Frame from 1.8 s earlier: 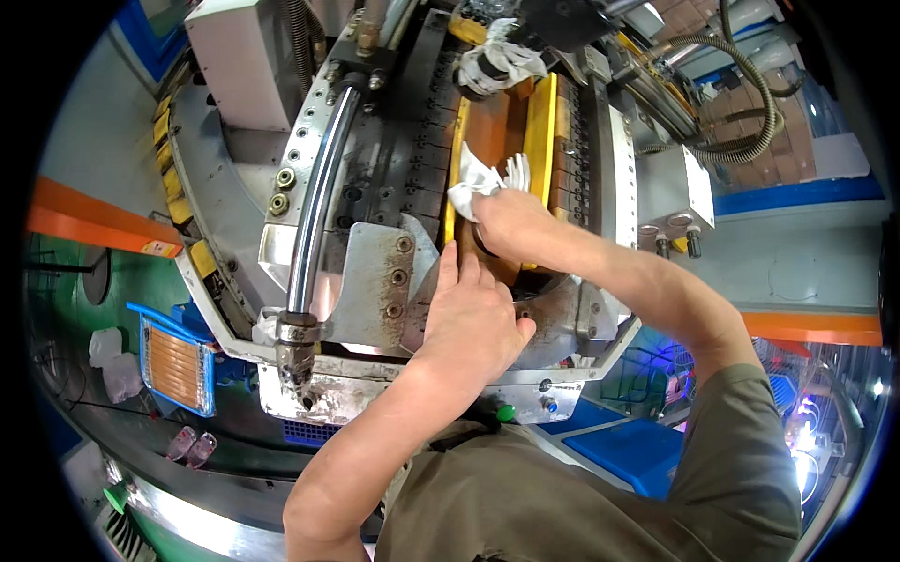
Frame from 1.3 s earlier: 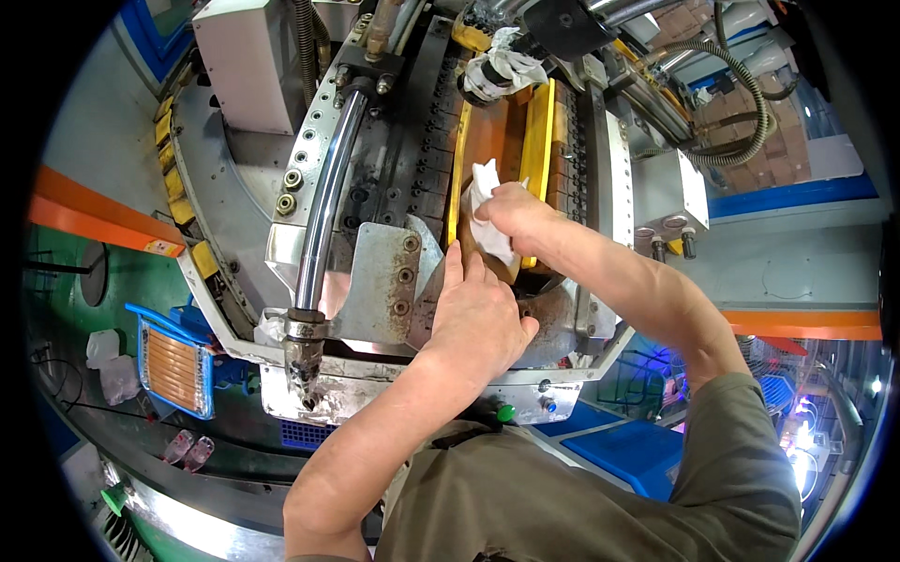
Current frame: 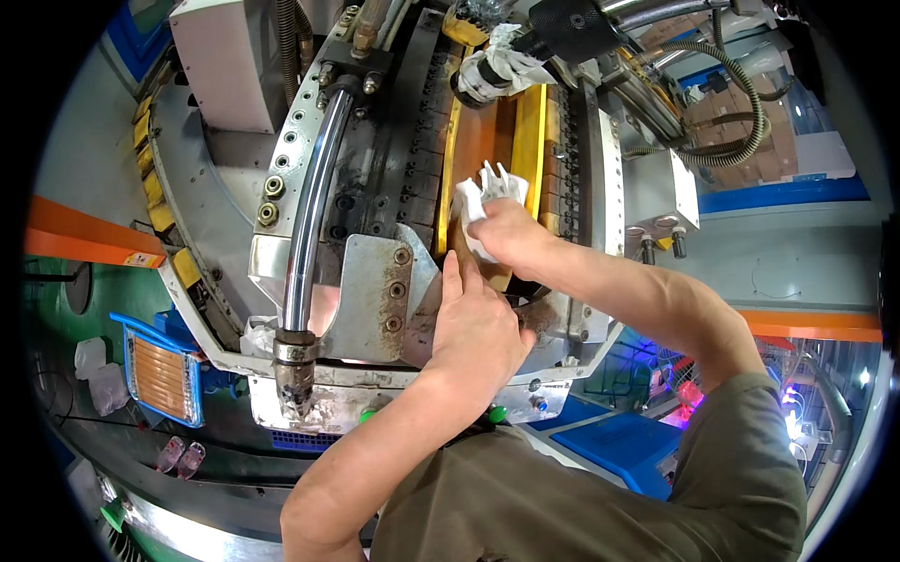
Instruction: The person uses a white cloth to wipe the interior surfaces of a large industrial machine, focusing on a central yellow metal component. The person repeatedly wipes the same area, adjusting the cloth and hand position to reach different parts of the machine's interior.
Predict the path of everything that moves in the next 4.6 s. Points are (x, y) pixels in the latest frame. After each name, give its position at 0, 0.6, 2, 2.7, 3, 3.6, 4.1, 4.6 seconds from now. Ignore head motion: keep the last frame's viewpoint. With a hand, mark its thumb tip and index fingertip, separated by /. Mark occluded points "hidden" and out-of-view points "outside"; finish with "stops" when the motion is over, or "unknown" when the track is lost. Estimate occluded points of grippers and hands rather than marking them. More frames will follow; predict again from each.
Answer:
white cloth made of work gloves: (488, 201) (528, 180) (618, 415) (606, 453) (617, 446) (631, 427) (646, 399) (680, 355)
left hand: (524, 331)/(483, 289) (500, 322)/(464, 297) (493, 424)/(513, 406) (496, 420)/(523, 398) (504, 415)/(528, 394) (510, 414)/(530, 393) (538, 439)/(564, 416) (574, 412)/(609, 380)
right hand: (469, 230)/(471, 229) (563, 172)/(534, 157) (636, 431)/(630, 408) (630, 465)/(623, 446) (637, 460)/(630, 442) (659, 438)/(651, 420) (672, 407)/(660, 383) (711, 363)/(700, 339)

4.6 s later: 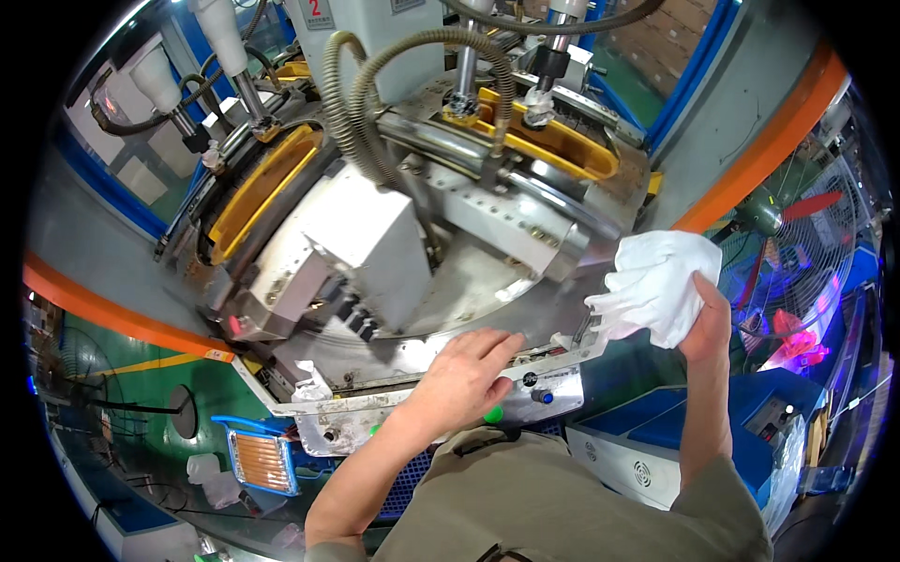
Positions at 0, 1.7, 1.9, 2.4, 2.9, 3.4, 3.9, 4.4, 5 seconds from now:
white cloth made of work gloves: (655, 285) (414, 166) (419, 173) (411, 227) (413, 201) (408, 220) (394, 205) (396, 175) (402, 186)
left hand: (501, 381)/(518, 338) (467, 304)/(443, 273) (473, 302)/(447, 273) unknown
right hand: (696, 272)/(674, 255) (418, 191)/(421, 187) (420, 204)/(424, 200) (441, 249)/(437, 253) (429, 194)/(425, 202) (432, 232)/(432, 238) (405, 181)/(413, 178) (386, 139)/(395, 136) (409, 180)/(408, 175)

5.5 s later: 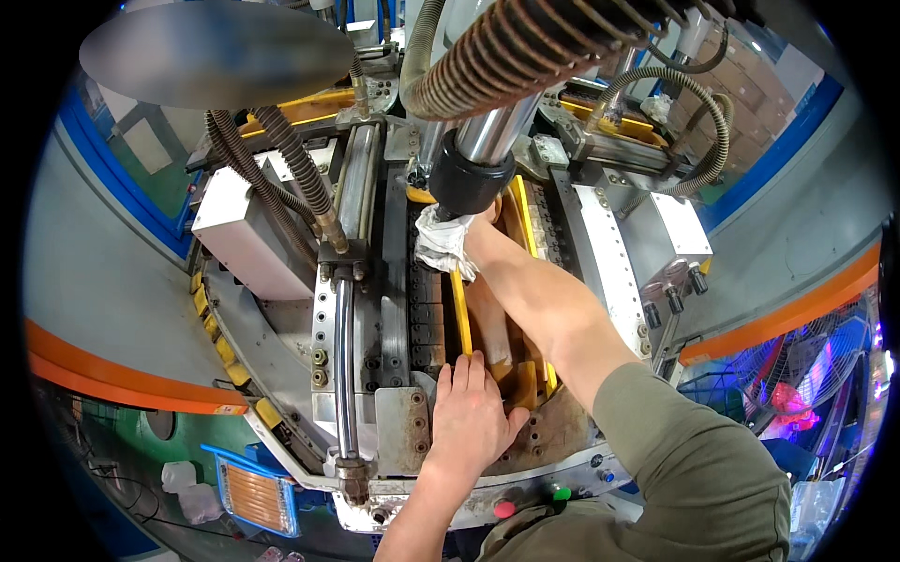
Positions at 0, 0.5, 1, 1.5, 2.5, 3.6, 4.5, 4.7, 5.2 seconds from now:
white cloth made of work gloves: (470, 225) (481, 239) (464, 295) (470, 337) (481, 331) (491, 337) (504, 343) (496, 349) (507, 329)
left hand: (519, 410)/(485, 369) (507, 407)/(480, 365) (500, 406)/(472, 365) (490, 407)/(467, 365) (495, 420)/(469, 381) (507, 424)/(482, 387) (516, 426)/(484, 388) stops
right hand: (444, 190)/(439, 190) (489, 202)/(487, 197) (450, 254)/(445, 246) (465, 305)/(459, 307) (470, 364)/(465, 361) (520, 382)/(517, 381) (526, 384)/(524, 379) (510, 363)/(510, 362) (503, 320)/(499, 318)

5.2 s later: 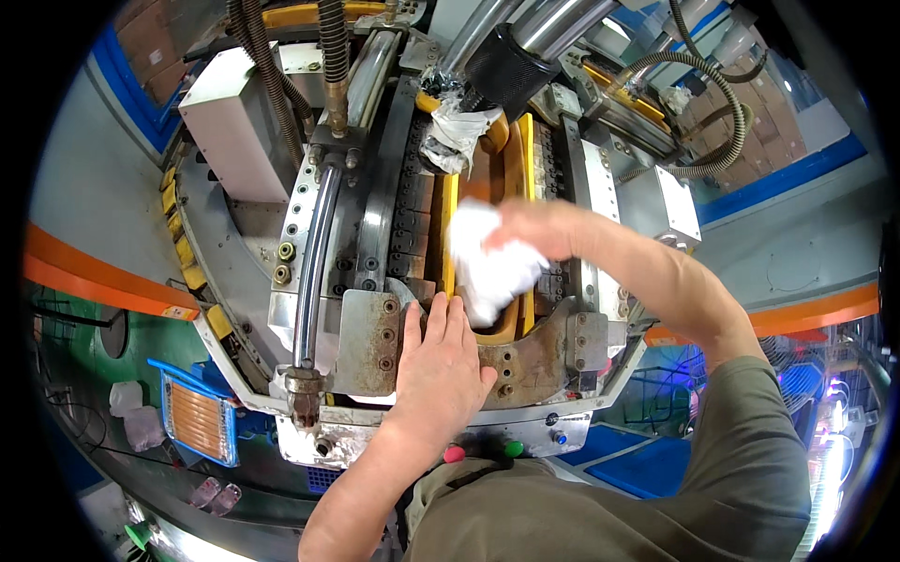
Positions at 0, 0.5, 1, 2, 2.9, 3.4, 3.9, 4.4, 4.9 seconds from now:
white cloth made of work gloves: (489, 259) (482, 186) (482, 184) (476, 187) (585, 240) (656, 309) (687, 351) (689, 373) (593, 251)
right hand: (488, 247)/(482, 247) (491, 132)/(490, 133) (465, 119)/(462, 116) (466, 121)/(461, 119) (635, 225)/(612, 207) (696, 322)/(681, 290) (710, 367)/(704, 329) (718, 388)/(715, 348) (647, 244)/(628, 215)

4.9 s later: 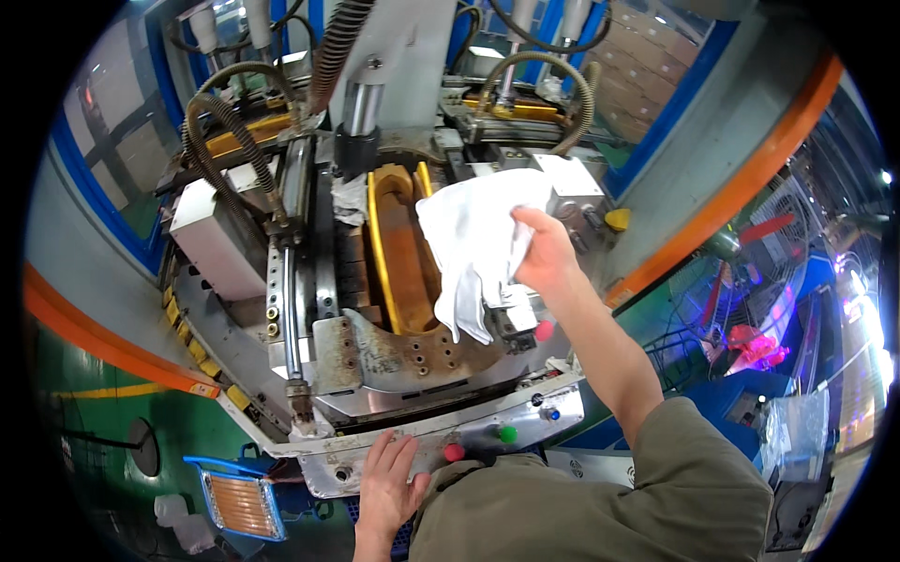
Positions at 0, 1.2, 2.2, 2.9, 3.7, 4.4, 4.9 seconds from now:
white cloth made of work gloves: (478, 239) (413, 244) (418, 244) (438, 197) (505, 236) (659, 383) (645, 407)
left hand: (423, 475)/(415, 445) (407, 472)/(380, 438) (409, 485)/(375, 452) (418, 501)/(375, 457) (429, 494)/(426, 460) (511, 453)/(531, 427) (518, 446)/(537, 419)
right hand: (516, 214)/(496, 201) (388, 181)/(395, 189) (384, 200)/(384, 202) (454, 191)/(444, 169) (546, 218)/(529, 194) (684, 381)/(682, 363) (667, 402)/(667, 388)

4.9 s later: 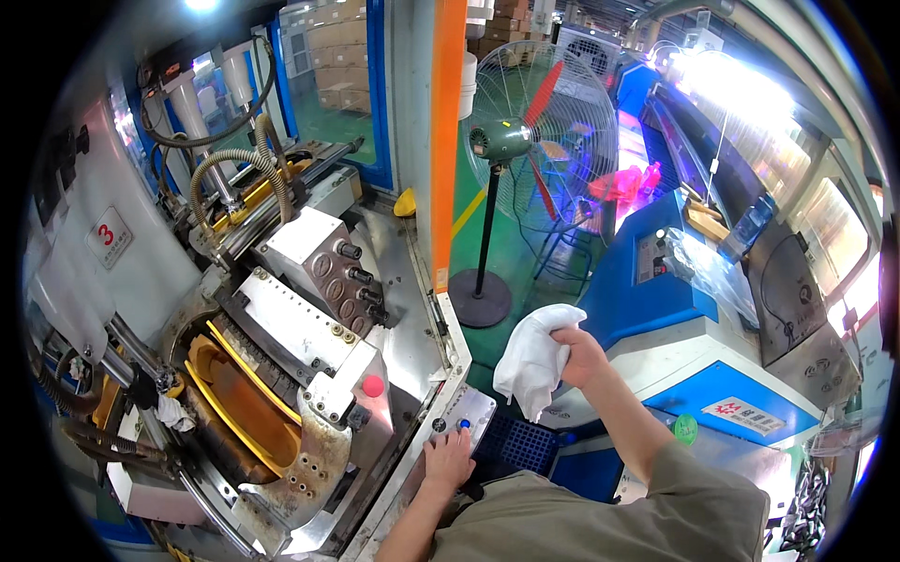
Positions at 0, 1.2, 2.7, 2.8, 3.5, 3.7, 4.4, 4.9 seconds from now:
white cloth made of work gloves: (534, 357) (478, 323) (388, 292) (386, 293) (375, 287) (376, 282) (374, 278) (327, 287)
left hand: (471, 461)/(464, 430) (470, 438)/(465, 427) (380, 483)/(367, 482) (377, 485)/(364, 483) (362, 486)/(347, 484) (363, 481)/(345, 475) (359, 504)/(330, 486) (319, 498)/(288, 476)
right hand: (551, 336)/(543, 323) (494, 284)/(469, 284) (390, 232)/(373, 240) (387, 232)/(371, 240) (376, 230)/(360, 240) (379, 228)/(362, 235) (378, 226)/(359, 232) (320, 238)/(297, 235)

